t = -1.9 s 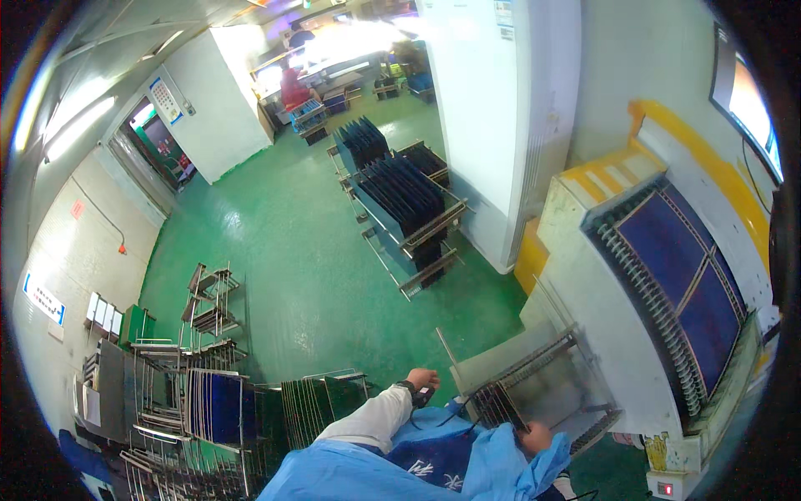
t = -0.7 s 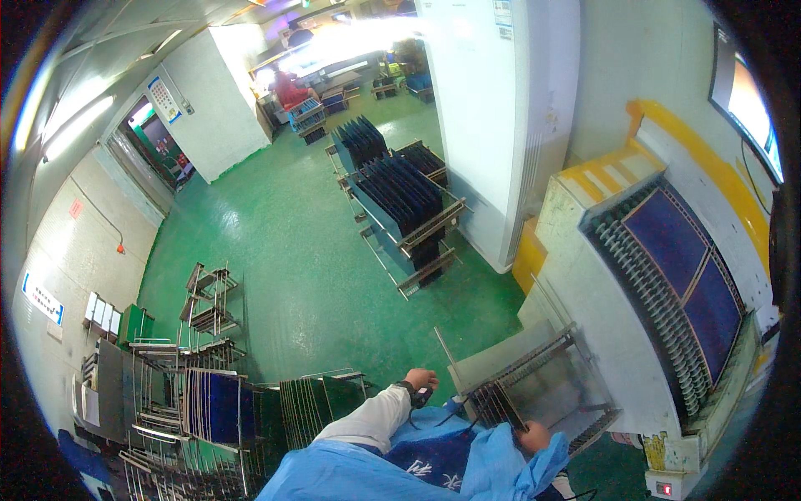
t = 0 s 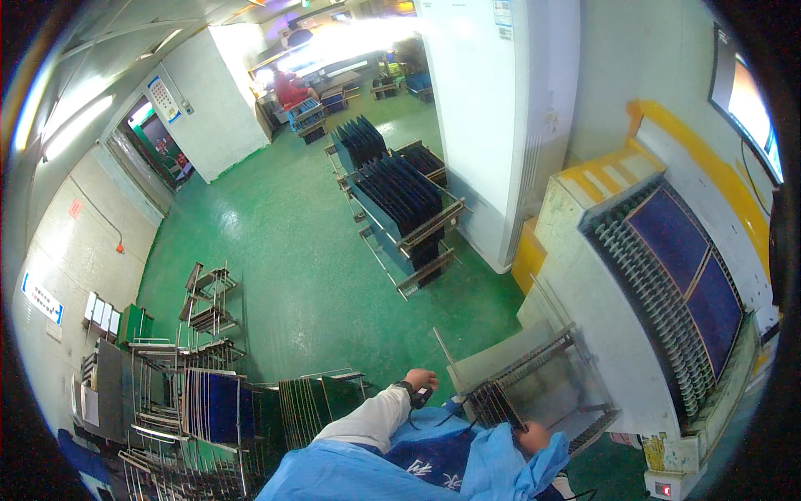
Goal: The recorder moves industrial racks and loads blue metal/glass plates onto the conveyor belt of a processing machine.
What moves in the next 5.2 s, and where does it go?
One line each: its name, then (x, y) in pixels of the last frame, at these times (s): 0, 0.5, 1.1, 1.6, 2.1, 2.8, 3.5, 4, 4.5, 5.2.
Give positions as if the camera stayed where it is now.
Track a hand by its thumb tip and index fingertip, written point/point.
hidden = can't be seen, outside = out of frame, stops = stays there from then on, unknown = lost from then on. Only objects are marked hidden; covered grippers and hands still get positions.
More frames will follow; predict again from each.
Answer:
left hand: (434, 376)/(434, 377) (432, 374)/(434, 376) (435, 382)/(435, 381) (436, 386)/(436, 382) (435, 387)/(434, 382) (437, 388)/(435, 383) (436, 380)/(436, 378) (435, 375)/(438, 376) (436, 381)/(436, 379) (472, 337)/(472, 344)
right hand: (516, 432)/(522, 430) (517, 433)/(522, 431) (517, 433)/(521, 430) (517, 436)/(521, 429) (517, 432)/(522, 431) (517, 436)/(522, 429) (518, 436)/(522, 430) (520, 436)/(523, 428) (519, 436)/(522, 430) (565, 437)/(576, 434)

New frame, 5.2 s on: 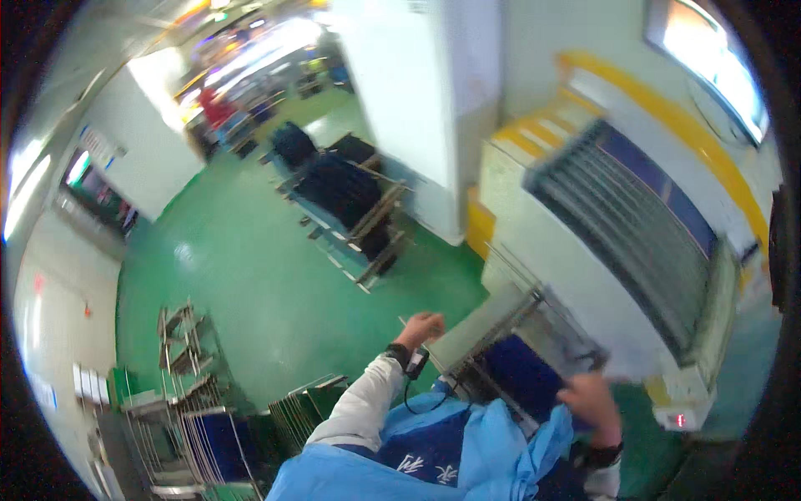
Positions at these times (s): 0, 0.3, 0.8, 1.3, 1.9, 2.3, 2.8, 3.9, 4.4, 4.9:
blue copper-edged plate: (526, 373) (597, 312) (619, 283) (633, 264) (613, 211) (620, 204) (630, 193) (629, 185) stops
blue copper-edged plate: (529, 372) (594, 314) (608, 286) (622, 271) (666, 271) (670, 266) (679, 262) (680, 256) (690, 230) (690, 230)
left hand: (439, 318)/(442, 324) (482, 297)/(484, 302) (534, 286)/(531, 288) (548, 257)/(547, 260) (551, 193)/(544, 180) (585, 235)/(581, 211) (596, 224)/(594, 199) (594, 225)/(597, 204) (498, 291)/(501, 279) (456, 365)/(457, 349)
right hand: (559, 397)/(569, 391) (631, 348)/(630, 338) (657, 300)/(646, 302) (666, 286)/(658, 287) (703, 294)/(707, 297) (650, 294)/(665, 283) (669, 301)/(680, 286) (671, 287)/(681, 276) (662, 290)/(661, 282) (510, 404)/(511, 397)

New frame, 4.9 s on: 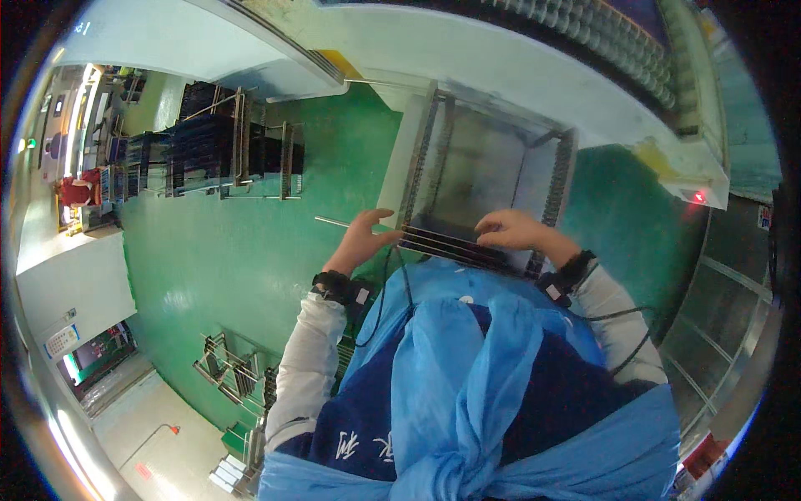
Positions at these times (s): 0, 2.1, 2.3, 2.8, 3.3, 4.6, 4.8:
blue copper-edged plate: hidden (468, 210) (486, 148) (498, 36) outside outside outside
blue copper-edged plate: hidden (468, 208) (490, 141) (509, 36) (601, 49) hidden hidden
left hand: (397, 234)/(389, 213) (407, 150)/(392, 139) (387, 111)/(370, 86) (409, 108)/(396, 112) (364, 62)/(364, 71) (360, 15)/(362, 24) (361, 13)/(364, 23)
right hand: (482, 243)/(480, 230) (550, 210)/(566, 208) (578, 164)/(588, 169) (598, 62)/(591, 60) (660, 79)/(648, 73) unknown

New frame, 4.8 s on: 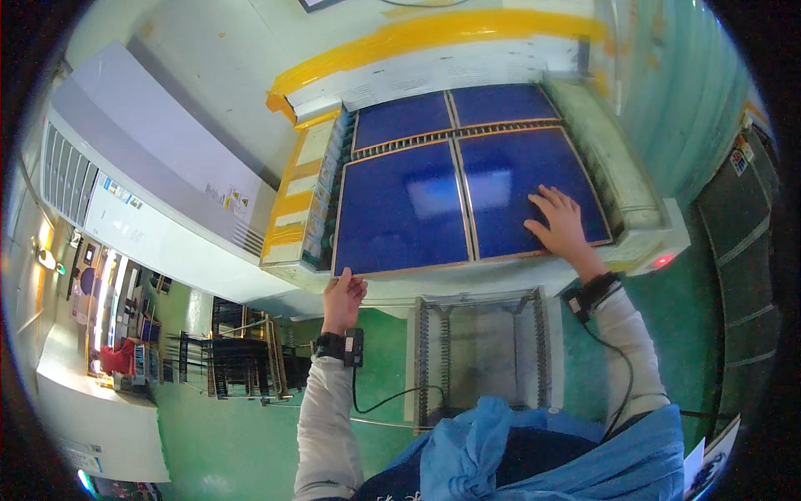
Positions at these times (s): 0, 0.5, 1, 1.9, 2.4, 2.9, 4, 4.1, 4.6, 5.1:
blue copper-edged plate: (400, 208) (382, 206) stops
blue copper-edged plate: hidden hidden (529, 183) (521, 123) stops
blue copper-edged plate: hidden hidden hidden hidden hidden hidden (475, 411) (474, 394) (457, 304) (437, 288)
blue copper-edged plate: hidden hidden hidden hidden hidden hidden (475, 412) (475, 397) (459, 309) (443, 288)
left hand: (345, 270)/(350, 277) (337, 280)/(342, 282) (349, 368)/(352, 366) (414, 404)/(421, 405) (416, 403)/(422, 403) (416, 407)/(419, 405) (397, 391)/(409, 387) (391, 383)/(403, 380) (397, 376)/(411, 373) (385, 366)/(390, 364)

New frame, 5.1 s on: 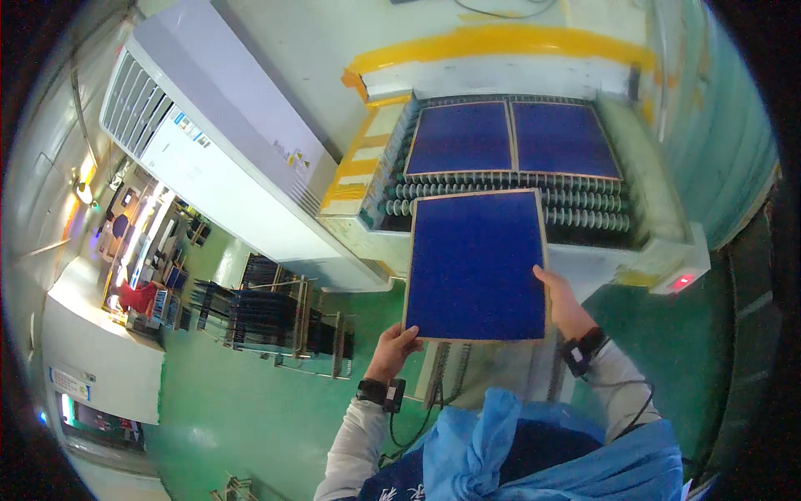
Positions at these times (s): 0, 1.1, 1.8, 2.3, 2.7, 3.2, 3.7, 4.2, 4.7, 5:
blue copper-edged plate: (476, 266) (458, 236) (451, 226) (452, 212) (452, 209) (453, 205) (455, 198) stops
blue copper-edged plate: (482, 264) (568, 238) (573, 230) (575, 220) (574, 216) (574, 213) (574, 206) (566, 191) stops
left hand: (414, 329)/(419, 329) (383, 285)/(391, 286) (398, 278)/(402, 276) (402, 262)/(405, 265) (402, 259)/(406, 263) (405, 254)/(407, 256) (401, 257)/(406, 256) (427, 347)/(431, 348) (426, 373)/(427, 375) (429, 376)/(428, 378)
right hand: (537, 269)/(527, 271) (631, 263)/(615, 260) (574, 290)/(562, 293) (578, 277)/(570, 283) (577, 270)/(567, 277) (574, 267)/(565, 272) (574, 261)/(563, 267) (553, 317)/(550, 324) (556, 364)/(555, 368) (551, 375)/(552, 378)

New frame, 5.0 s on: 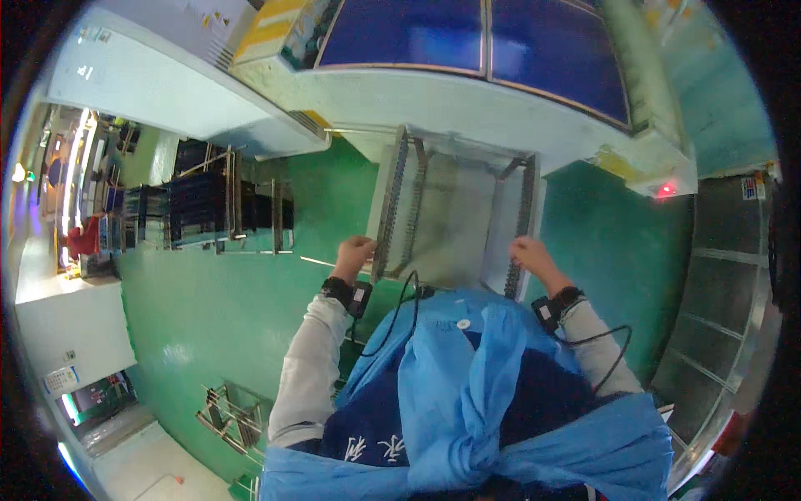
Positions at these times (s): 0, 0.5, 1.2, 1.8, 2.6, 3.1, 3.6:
left hand: (375, 244)/(374, 245) (377, 250)/(374, 253) (430, 292)/(421, 298) (431, 288)/(426, 295) (430, 301)/(433, 316) stops
right hand: (513, 249)/(513, 253) (501, 262)/(502, 266) (478, 163)/(483, 171) (461, 145)/(469, 143) (460, 144)/(460, 143) (448, 146)/(455, 143) (455, 146)/(453, 143)

